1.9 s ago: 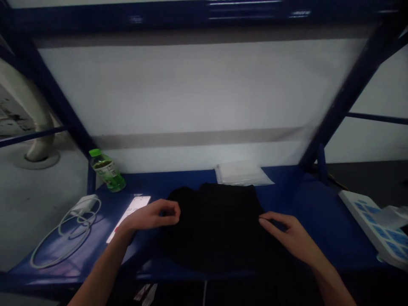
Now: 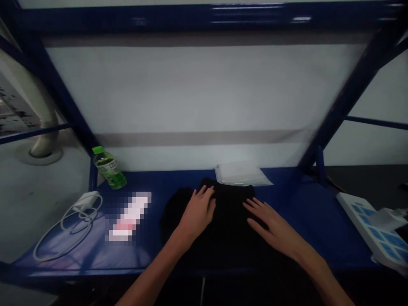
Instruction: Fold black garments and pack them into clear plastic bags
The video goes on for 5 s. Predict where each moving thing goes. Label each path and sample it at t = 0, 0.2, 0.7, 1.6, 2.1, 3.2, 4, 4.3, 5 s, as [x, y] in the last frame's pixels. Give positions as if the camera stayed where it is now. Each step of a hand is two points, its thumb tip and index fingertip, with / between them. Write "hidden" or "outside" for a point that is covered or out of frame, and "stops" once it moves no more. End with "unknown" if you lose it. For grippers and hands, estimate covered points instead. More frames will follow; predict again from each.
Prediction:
black garment: [228, 207] [228, 209] [224, 211] [238, 211] [237, 209] [237, 208] [237, 208] [237, 208] [242, 205]
clear plastic bag with logo: [242, 174] [242, 174] [242, 174] [242, 174] [242, 174] [243, 174] [239, 174] [216, 180] [210, 187]
left hand: [214, 200]/[218, 190] [223, 220]/[227, 211] [204, 199]/[198, 205] [266, 228]/[256, 208] [242, 216]/[237, 199] [227, 181]/[228, 176] [216, 177]/[218, 175] [202, 188]/[205, 186] [201, 203]/[210, 191]

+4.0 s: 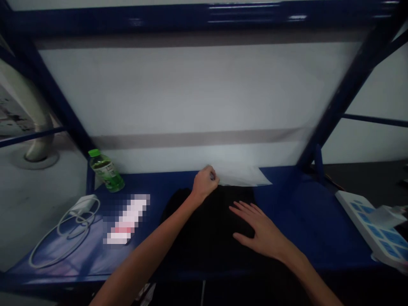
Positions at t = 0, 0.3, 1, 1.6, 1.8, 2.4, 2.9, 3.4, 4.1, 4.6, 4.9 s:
black garment: [236, 208] [236, 208] [240, 205] [225, 212] [222, 211] [220, 205] [219, 206] [217, 200] [218, 197] stops
clear plastic bag with logo: [238, 174] [214, 181] [209, 189] [214, 191] [215, 191] [214, 190] [214, 191] [213, 192] [216, 194] stops
left hand: [214, 178]/[216, 176] [201, 189]/[204, 188] [200, 204]/[209, 192] [206, 209]/[214, 203] [205, 208]/[207, 204] [207, 208]/[208, 205] [203, 207]/[204, 200] [206, 209]/[209, 202] [206, 210]/[208, 202] [205, 211]/[208, 203] [205, 208]/[207, 206]
right hand: [236, 235]/[229, 208] [238, 231]/[228, 206] [245, 213]/[237, 202] [228, 222]/[219, 204] [224, 213]/[218, 198] [220, 203]/[222, 199] [228, 226]/[220, 197] [214, 199]/[218, 199] [230, 202]/[221, 194] [233, 215]/[225, 203] [230, 213]/[225, 200]

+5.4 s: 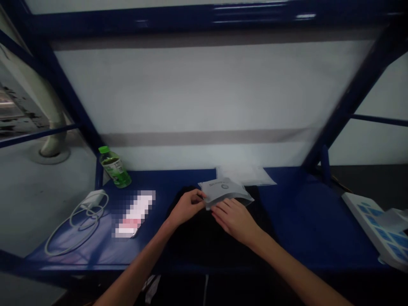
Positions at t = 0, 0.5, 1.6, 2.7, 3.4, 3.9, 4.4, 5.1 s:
black garment: [225, 192] [222, 192] [201, 185] [182, 174] stops
black garment: hidden hidden [219, 223] [219, 223] [223, 220] [225, 215] [225, 220] [224, 223]
clear plastic bag with logo: [225, 191] [222, 191] [200, 184] [182, 173] stops
left hand: [207, 203]/[206, 199] [204, 204]/[199, 197] [198, 193]/[209, 181] [214, 216]/[215, 197] [212, 200]/[213, 194] [209, 182]/[210, 180] [201, 202]/[207, 200] [183, 253]/[186, 243]
right hand: [216, 213]/[212, 211] [216, 211]/[216, 212] [238, 215]/[236, 200] unknown

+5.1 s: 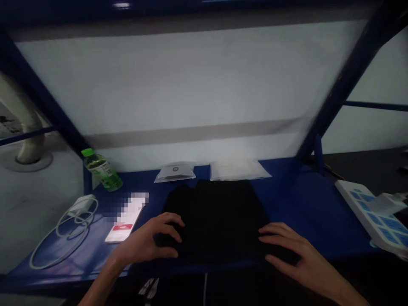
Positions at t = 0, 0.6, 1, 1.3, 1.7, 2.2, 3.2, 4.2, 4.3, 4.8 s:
black garment: [220, 221] [220, 208] [215, 209] [212, 210] [212, 209] [226, 207] [231, 206] stops
left hand: [178, 256]/[181, 245] [183, 203]/[180, 205] [179, 214]/[177, 219] [173, 225]/[173, 228] [177, 204]/[175, 210] [226, 218]/[230, 205] [215, 196]/[212, 194] [212, 211]/[212, 197] [208, 214]/[208, 198] [207, 195]/[207, 185]
right hand: [268, 256]/[259, 242] [256, 209]/[257, 208] [250, 205]/[251, 204] [214, 220]/[206, 205] [215, 226]/[206, 211] [257, 223]/[248, 206] [268, 219]/[258, 203] [243, 218]/[234, 199] [239, 223]/[229, 203] [239, 224]/[230, 205]

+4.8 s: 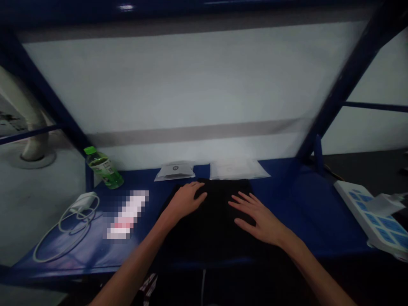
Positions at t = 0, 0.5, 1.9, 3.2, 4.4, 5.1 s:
black garment: [229, 207] [229, 207] [231, 205] [221, 200] [216, 188] [214, 187]
clear plastic bag with logo: [238, 169] [238, 168] [217, 182] [210, 182] stops
left hand: [206, 193]/[206, 184] [214, 178]/[216, 177] [208, 201]/[216, 191] [206, 199]/[208, 190] [203, 198]/[205, 182] [204, 197]/[204, 182]
right hand: [237, 222]/[228, 203] [239, 229]/[229, 202] [237, 218]/[225, 203] [225, 217]/[217, 189] [223, 194]/[213, 186] [233, 195]/[219, 183]

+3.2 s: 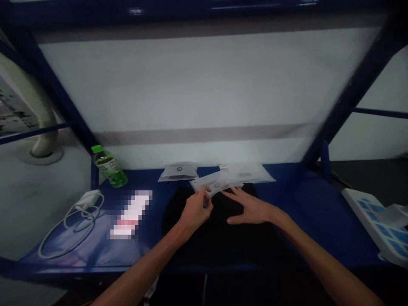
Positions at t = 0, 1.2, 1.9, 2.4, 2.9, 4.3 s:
black garment: [226, 203] [220, 191] [218, 190] [218, 190] [219, 189] [214, 188]
left hand: [210, 201]/[212, 193] [208, 200]/[210, 184] [208, 200]/[209, 184] [209, 202]/[213, 193] [204, 198]/[204, 194] [195, 198]/[194, 187]
right hand: [229, 221]/[222, 192] [228, 197]/[217, 189] [237, 199]/[223, 186] [233, 193]/[228, 189] [242, 203]/[229, 196] [231, 200]/[229, 199]

